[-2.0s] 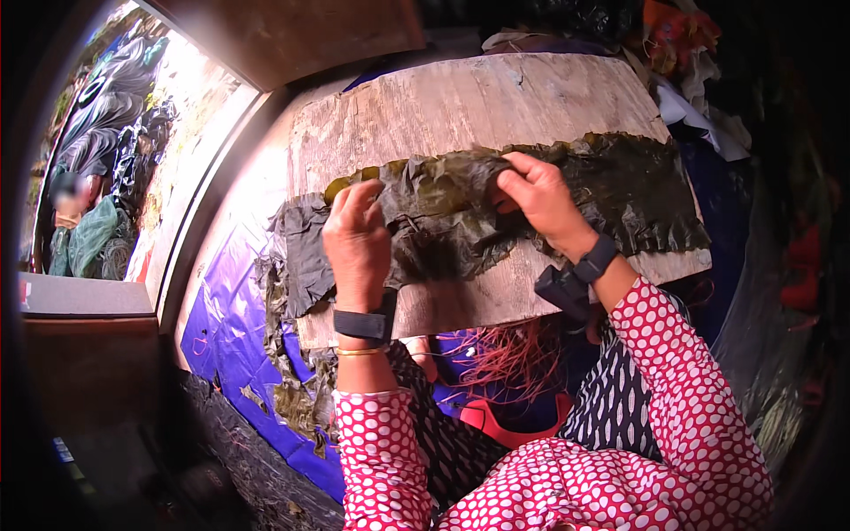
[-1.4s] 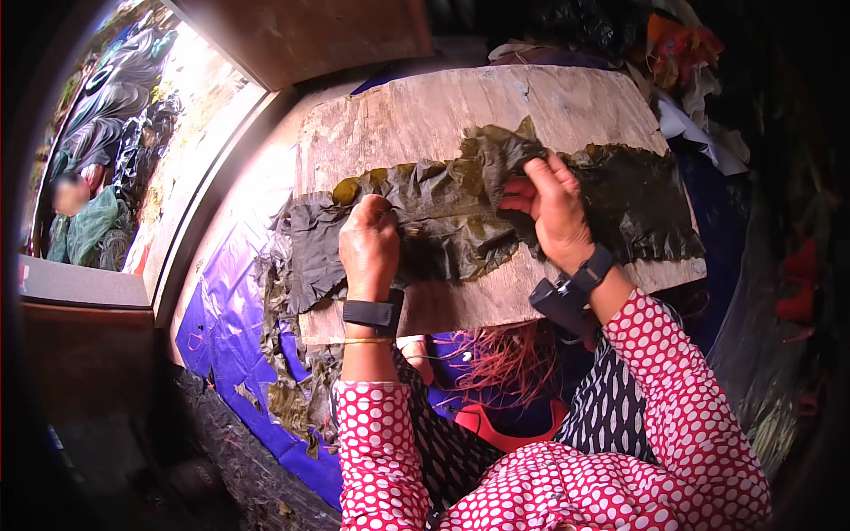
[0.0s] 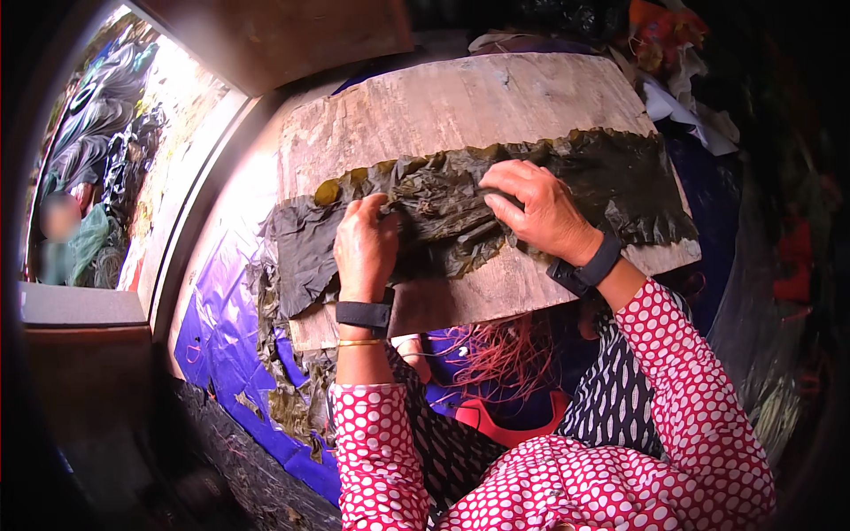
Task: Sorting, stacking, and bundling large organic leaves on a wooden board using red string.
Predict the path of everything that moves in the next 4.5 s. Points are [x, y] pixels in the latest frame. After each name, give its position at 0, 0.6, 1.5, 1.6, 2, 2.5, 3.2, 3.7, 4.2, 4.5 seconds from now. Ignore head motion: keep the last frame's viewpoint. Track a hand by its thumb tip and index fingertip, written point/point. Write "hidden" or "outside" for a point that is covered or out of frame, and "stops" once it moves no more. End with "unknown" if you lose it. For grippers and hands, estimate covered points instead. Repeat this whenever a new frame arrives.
long dark green kelp leaf: [465, 210] [495, 201] [494, 195] [494, 194] [503, 191] [501, 200] [515, 198] [521, 199] [527, 197] [531, 194]
left hand: [391, 217]/[382, 198] [404, 213]/[400, 199] [456, 244]/[459, 220] [453, 245]/[457, 223] [468, 245]/[480, 222] [483, 254]/[493, 242] [488, 259]/[496, 240] [485, 260]/[489, 249] [484, 254]/[482, 248] [486, 253]/[484, 248]
right hand: [494, 200]/[491, 185] [514, 232]/[516, 215] [533, 242]/[535, 233] [529, 246]/[530, 235] [506, 276]/[510, 269] [529, 181]/[525, 165] [538, 156]/[531, 136] [567, 156]/[563, 144] [566, 150]/[568, 142] [570, 141]/[568, 135]

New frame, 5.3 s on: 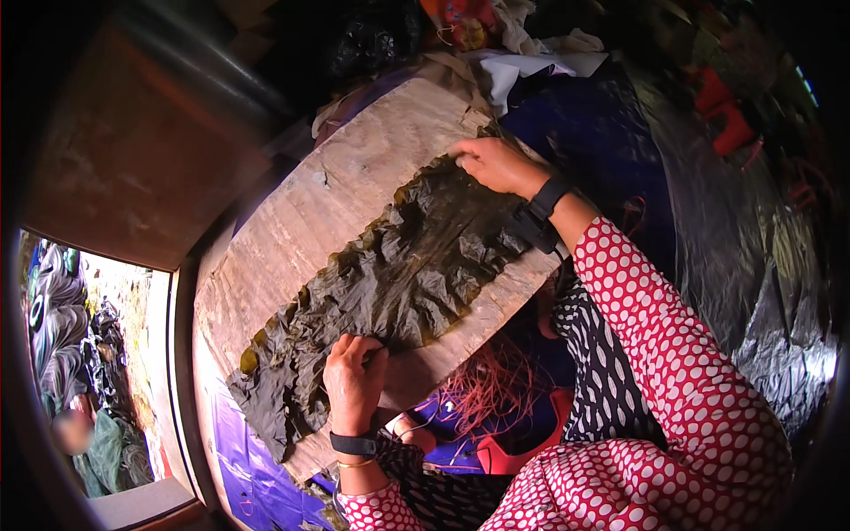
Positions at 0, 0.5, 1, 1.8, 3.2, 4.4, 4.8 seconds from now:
long dark green kelp leaf: [405, 265] [405, 266] [403, 277] [418, 265] [345, 325] [390, 286] [407, 271]
left hand: [379, 353]/[376, 349] [378, 351]/[374, 347] [381, 351]/[376, 347] [374, 344]/[367, 328] [261, 430]/[268, 419] [243, 427]/[242, 423] [261, 409]/[262, 410]
right hand: [463, 166]/[454, 158] [447, 154]/[442, 150] [455, 179]/[449, 177] [510, 248]/[501, 235] [416, 288]/[415, 284] [520, 156]/[531, 151] [553, 137]/[560, 133]

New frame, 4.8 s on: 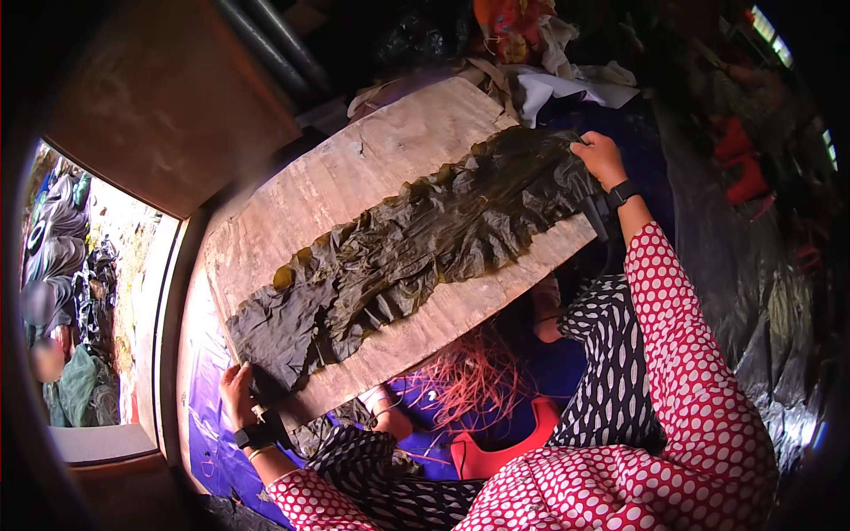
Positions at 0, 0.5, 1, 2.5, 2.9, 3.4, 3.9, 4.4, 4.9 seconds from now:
long dark green kelp leaf: [422, 243] [394, 258] [373, 268] [373, 270] [380, 269] [378, 266] [397, 250] [426, 235] [408, 250]
right hand: [574, 147]/[581, 145] [437, 207]/[433, 182] [418, 245]/[404, 213] [409, 249]/[405, 234] [480, 175]/[486, 171] [399, 240]/[411, 227] [535, 137]/[530, 139] [585, 133]/[578, 127] [481, 218]/[468, 189]

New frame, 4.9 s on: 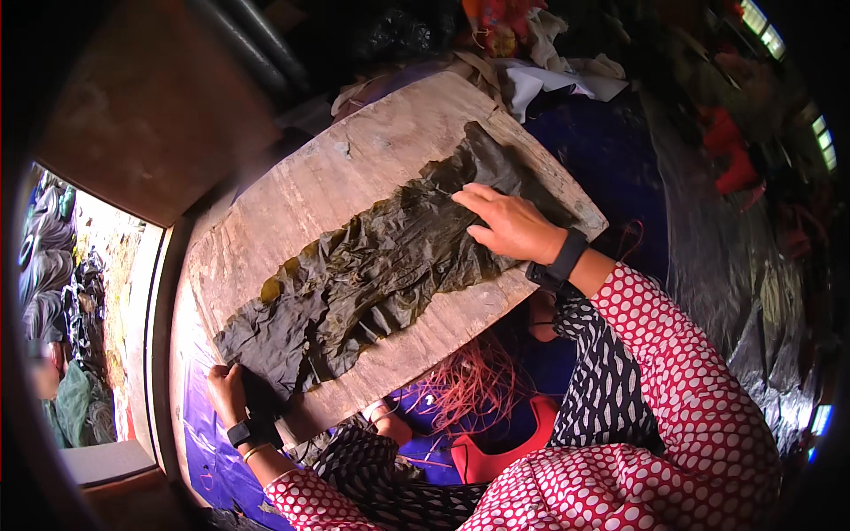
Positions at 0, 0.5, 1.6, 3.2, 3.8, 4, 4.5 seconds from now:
long dark green kelp leaf: [401, 259] [399, 253] [402, 259] [375, 281] [370, 282] [370, 281] [395, 259]
left hand: [236, 366]/[228, 371] [235, 365]/[228, 372] [259, 341]/[254, 344] [277, 344]/[273, 344] [242, 363]/[244, 360] [249, 351]/[239, 350] [252, 357]/[242, 362]
right hand: [476, 226]/[462, 196] [514, 159]/[520, 162] [453, 201]/[448, 188] [376, 305]/[363, 297] [381, 292]/[373, 285] [383, 282]/[374, 278] [375, 285]/[372, 279]

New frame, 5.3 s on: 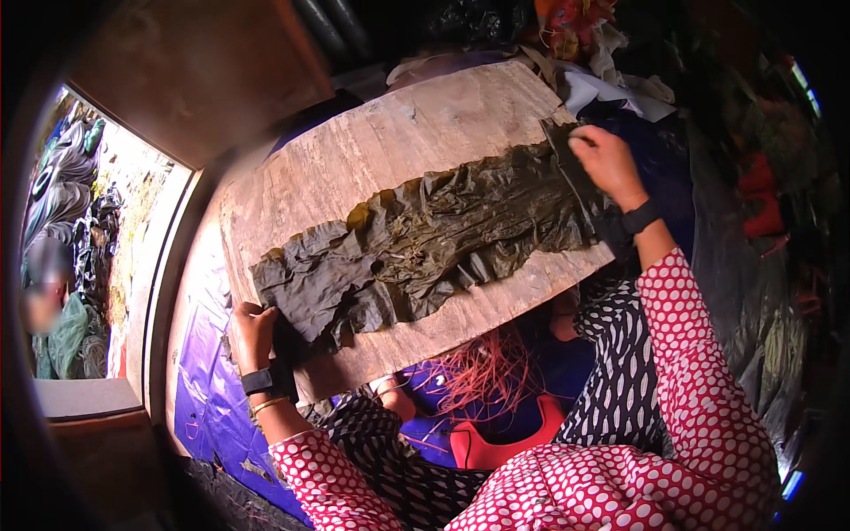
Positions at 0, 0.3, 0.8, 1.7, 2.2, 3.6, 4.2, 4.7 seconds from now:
long dark green kelp leaf: [445, 228] [448, 231] [437, 236] [491, 213] [501, 210] [503, 205] [501, 212] [491, 211]
left hand: [270, 310]/[259, 314] [268, 309]/[258, 313] [268, 302]/[259, 307] [456, 211]/[441, 215] [438, 211]/[431, 195] [377, 248]/[359, 268] stops
right hand: [573, 141]/[574, 138] [612, 158]/[620, 156] [609, 161]/[616, 157] [598, 167]/[606, 158] [599, 154]/[602, 144] [477, 241]/[474, 227] [598, 171]/[608, 176] [586, 154]/[598, 157]

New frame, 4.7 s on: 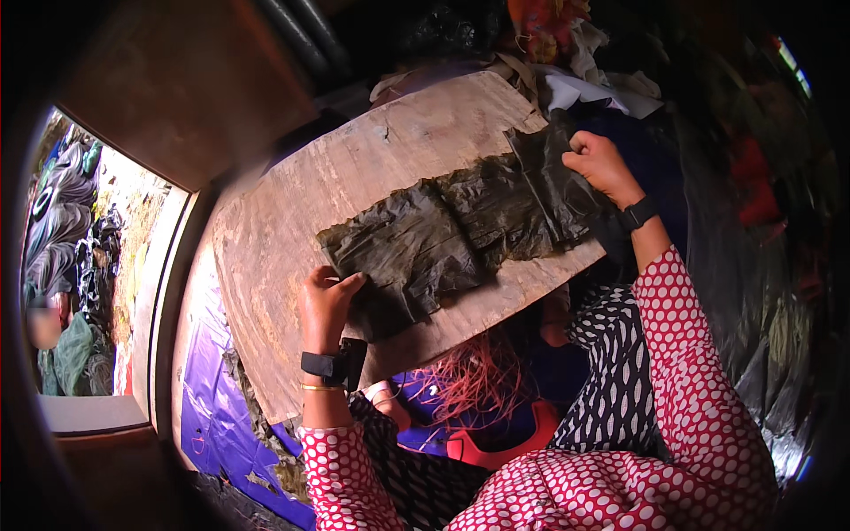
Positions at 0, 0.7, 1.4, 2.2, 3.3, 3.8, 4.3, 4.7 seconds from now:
long dark green kelp leaf: [465, 226] [417, 244] [418, 251] [397, 269] [382, 284] [375, 287] [368, 286] [368, 288]
left hand: [357, 275]/[341, 288] [348, 272]/[356, 281] [358, 268]/[356, 282] [340, 278]/[317, 252] [308, 283]/[321, 260] [305, 282]/[307, 257] [378, 336]/[328, 275] [333, 313]/[301, 278]
right hand: [562, 159]/[575, 161] [364, 287]/[363, 270] [469, 206]/[485, 209] [455, 272]/[446, 252] [429, 329]/[423, 302] [449, 265]/[452, 257] [408, 297]/[386, 253] [411, 258]/[399, 231]

